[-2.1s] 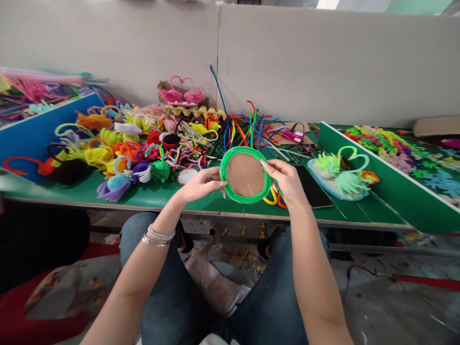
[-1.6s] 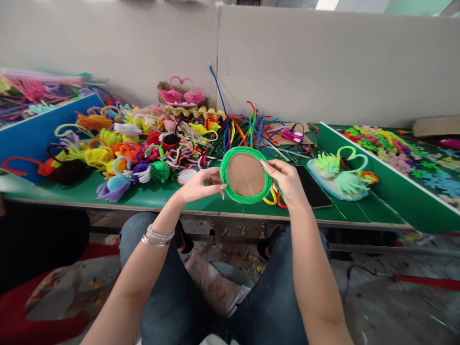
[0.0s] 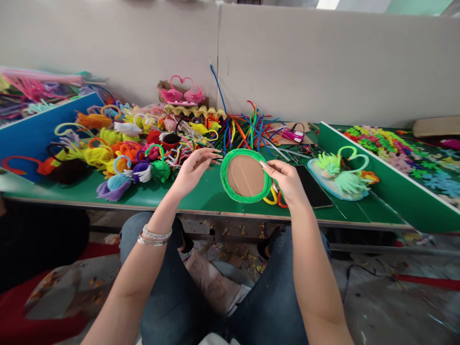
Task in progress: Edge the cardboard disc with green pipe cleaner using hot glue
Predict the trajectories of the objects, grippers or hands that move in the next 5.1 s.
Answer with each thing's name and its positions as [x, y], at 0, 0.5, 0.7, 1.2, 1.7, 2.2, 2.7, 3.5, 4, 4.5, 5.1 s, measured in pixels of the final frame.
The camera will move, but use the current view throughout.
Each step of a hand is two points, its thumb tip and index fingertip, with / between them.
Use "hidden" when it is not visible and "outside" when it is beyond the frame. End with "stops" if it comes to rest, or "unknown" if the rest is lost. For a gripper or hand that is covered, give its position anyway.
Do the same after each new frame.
cardboard disc edged with green pipe cleaner: [246, 175] [246, 176] [246, 176] [244, 178] [236, 190] [234, 184] [232, 183] [233, 186] [234, 189] stops
left hand: [213, 160]/[217, 153] [209, 159]/[216, 156] [210, 160]/[216, 157] [215, 163]/[215, 153] [230, 181]/[231, 166] [226, 175]/[221, 167] [226, 174]/[221, 165] [225, 178]/[220, 171] [229, 180]/[234, 170] [230, 180]/[231, 175] [230, 179]/[230, 173]
right hand: [260, 165]/[261, 169] [261, 165]/[262, 169] [261, 165]/[262, 169] [258, 167]/[259, 171] [245, 178]/[245, 179] [249, 173]/[254, 175] [246, 175]/[250, 184] [243, 176]/[252, 176] [242, 177]/[243, 173] stops

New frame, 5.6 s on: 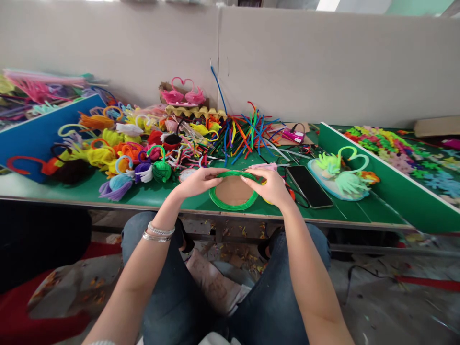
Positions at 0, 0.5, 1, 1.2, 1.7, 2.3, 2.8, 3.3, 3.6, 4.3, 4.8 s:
left hand: [224, 180]/[232, 173] [223, 182]/[230, 172] [223, 185]/[230, 170] [222, 182]/[228, 169] [228, 172]/[227, 160] [232, 184]/[234, 164] [234, 181]/[237, 167] [232, 173]/[233, 164] [222, 162]/[225, 159] [229, 179]/[225, 184] [233, 183]/[222, 194]
right hand: [244, 179]/[243, 174] [243, 179]/[242, 174] [240, 181]/[240, 177] [238, 182]/[239, 178] [249, 164]/[244, 170] [235, 177]/[240, 188] [240, 172]/[242, 183] [235, 171]/[233, 183] [243, 171]/[240, 172] [229, 187]/[234, 190] [236, 193]/[237, 196]

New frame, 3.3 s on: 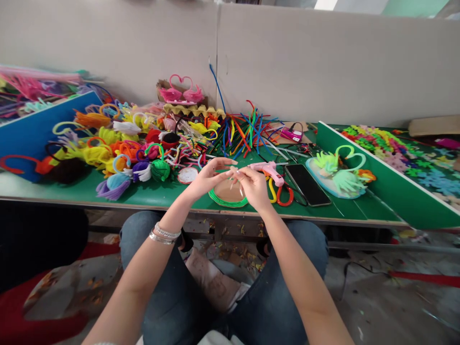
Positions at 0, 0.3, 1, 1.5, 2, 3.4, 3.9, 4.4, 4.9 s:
left hand: [232, 172]/[233, 162] [222, 161]/[225, 157] [228, 177]/[225, 183] [233, 182]/[222, 192] [178, 138]/[174, 159] [230, 168]/[231, 173] [239, 182]/[238, 188] [217, 169]/[219, 173] [237, 190]/[241, 168]
right hand: [235, 169]/[233, 182] [243, 170]/[240, 171] [229, 185]/[234, 188] [236, 191]/[237, 194] [263, 177]/[258, 185] [257, 173]/[257, 166] [236, 181]/[241, 186] [262, 189]/[261, 192] [258, 171]/[245, 185]

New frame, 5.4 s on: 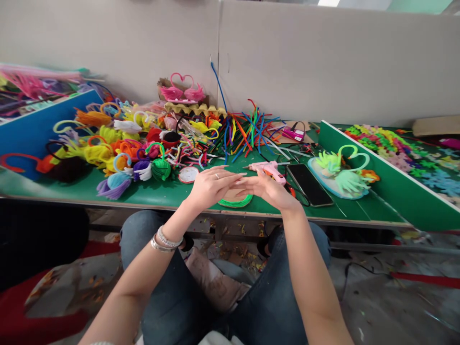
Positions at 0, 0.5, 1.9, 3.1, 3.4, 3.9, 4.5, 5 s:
cardboard disc edged with green pipe cleaner: [233, 195] [233, 195] [233, 192] [232, 177] [229, 172] [232, 178] [234, 181] [234, 183]
pink hot glue gun: [269, 169] [269, 169] [271, 169] [290, 156] [295, 150] [273, 151] [259, 157] [256, 159]
left hand: [234, 182]/[243, 178] [230, 175]/[224, 181] [235, 193]/[231, 173] [227, 171]/[223, 164] [225, 168]/[219, 161] [228, 172]/[225, 166] [233, 176]/[227, 169] [234, 177]/[228, 171]
right hand: [257, 168]/[229, 179] [282, 154]/[271, 160] [274, 164]/[282, 159] [281, 163]/[307, 159] [280, 163]/[305, 157] [264, 166]/[273, 161] [255, 172]/[263, 166] [254, 172]/[260, 162]

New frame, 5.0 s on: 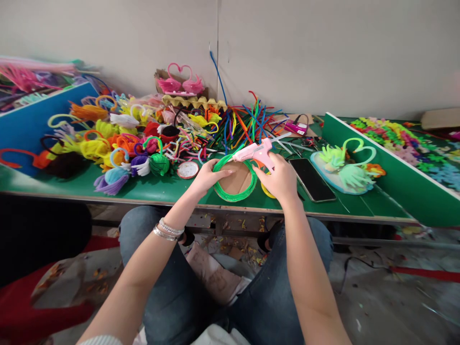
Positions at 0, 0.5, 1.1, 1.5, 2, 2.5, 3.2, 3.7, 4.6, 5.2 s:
cardboard disc edged with green pipe cleaner: [234, 177] [235, 177] [234, 178] [234, 178] [232, 175] [226, 170] [230, 185] stops
pink hot glue gun: [257, 152] [257, 151] [264, 149] [266, 149] [266, 146] [281, 155] [277, 159] [273, 162] stops
left hand: [235, 172]/[228, 165] [234, 173]/[228, 165] [234, 172]/[228, 165] [234, 171]/[227, 165] [232, 169]/[225, 162] [223, 164]/[219, 156] [232, 179]/[231, 169] stops
right hand: [255, 167]/[261, 156] [259, 165]/[263, 154] [267, 163]/[269, 156] [270, 162]/[272, 151] [270, 161]/[274, 147] [272, 164]/[285, 161] [250, 170]/[253, 159] [244, 175]/[248, 174] [244, 174]/[249, 181] [245, 173]/[254, 182]

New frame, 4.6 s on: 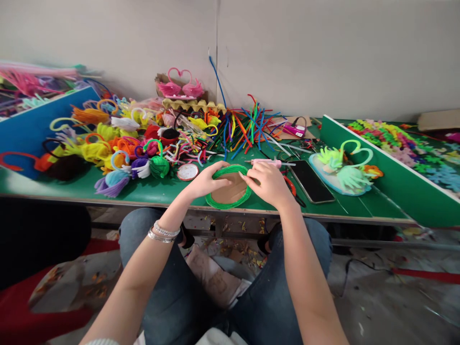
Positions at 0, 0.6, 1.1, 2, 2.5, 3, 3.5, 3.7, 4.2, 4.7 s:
left hand: [232, 182]/[232, 168] [232, 180]/[230, 170] [231, 178]/[225, 169] [233, 182]/[235, 166] [234, 186]/[236, 167] [236, 176]/[234, 175] [235, 177]/[230, 177] [231, 172]/[225, 172] [222, 166]/[223, 168] [224, 168]/[223, 170]
right hand: [243, 176]/[248, 183] [244, 175]/[252, 183] [245, 174]/[249, 181] [245, 174]/[250, 184] [244, 176]/[250, 183] [244, 177]/[252, 187] [243, 179]/[252, 188] [249, 175]/[258, 184] [269, 170]/[284, 171] [264, 171]/[275, 167]

